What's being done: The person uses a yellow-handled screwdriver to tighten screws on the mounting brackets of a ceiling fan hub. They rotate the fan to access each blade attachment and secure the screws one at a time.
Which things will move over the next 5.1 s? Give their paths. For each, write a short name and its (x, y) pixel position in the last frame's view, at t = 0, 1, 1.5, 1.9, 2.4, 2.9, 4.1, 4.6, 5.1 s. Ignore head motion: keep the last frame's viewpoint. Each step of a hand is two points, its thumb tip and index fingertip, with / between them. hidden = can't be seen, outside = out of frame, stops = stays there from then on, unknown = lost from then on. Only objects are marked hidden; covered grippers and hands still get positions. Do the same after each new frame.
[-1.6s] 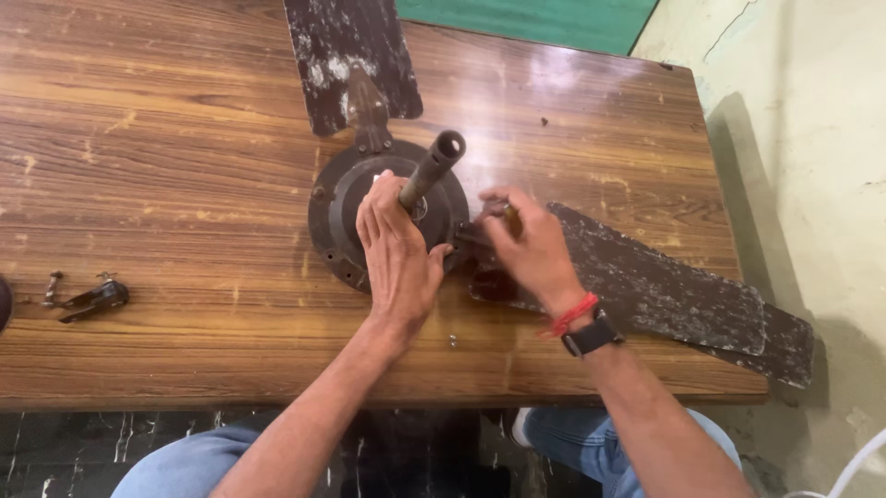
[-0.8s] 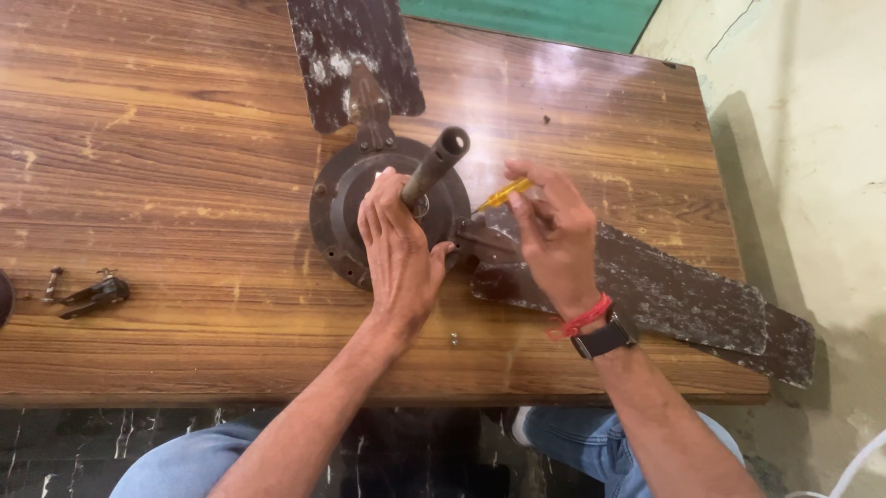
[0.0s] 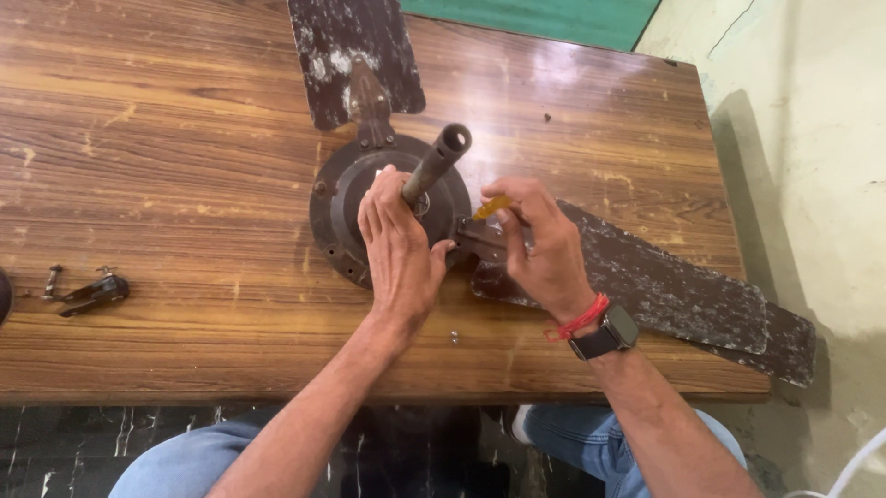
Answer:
right hand: (494, 211)/(488, 191) (490, 215)/(496, 189) (492, 214)/(497, 195) (495, 211)/(499, 201) stops

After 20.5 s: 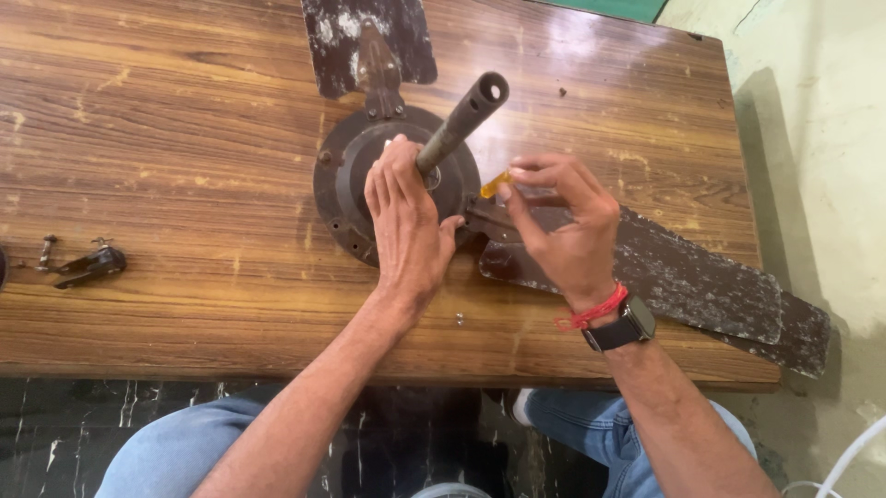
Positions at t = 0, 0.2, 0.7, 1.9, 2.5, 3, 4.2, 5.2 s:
yellow-handled screwdriver: (494, 184) (495, 184) (495, 184) (495, 185) (496, 186) (496, 184) (502, 193) (512, 206)
left hand: (458, 214)/(419, 144) (457, 214)/(420, 144) (457, 214)/(418, 144) (458, 213)/(419, 145) (460, 213)/(418, 144) (456, 212)/(418, 138) (464, 225)/(418, 138) (461, 245)/(420, 137)

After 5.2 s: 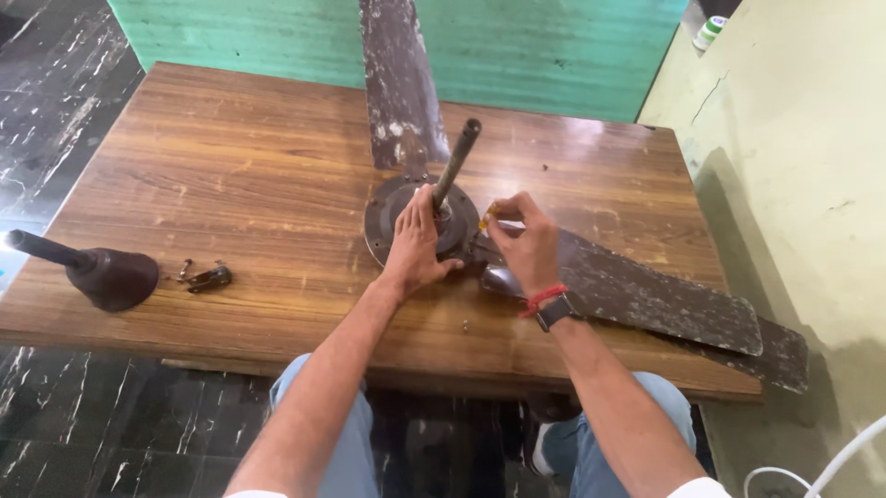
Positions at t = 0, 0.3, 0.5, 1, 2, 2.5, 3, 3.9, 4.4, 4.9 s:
yellow-handled screwdriver: (486, 221) (508, 219) (496, 271) (469, 322) (529, 236) (497, 238) (493, 242) hidden hidden hidden
right hand: (490, 216)/(496, 207) (505, 219)/(503, 210) (487, 281)/(483, 281) (454, 339)/(470, 325) (513, 240)/(513, 228) (473, 259)/(487, 232) stops

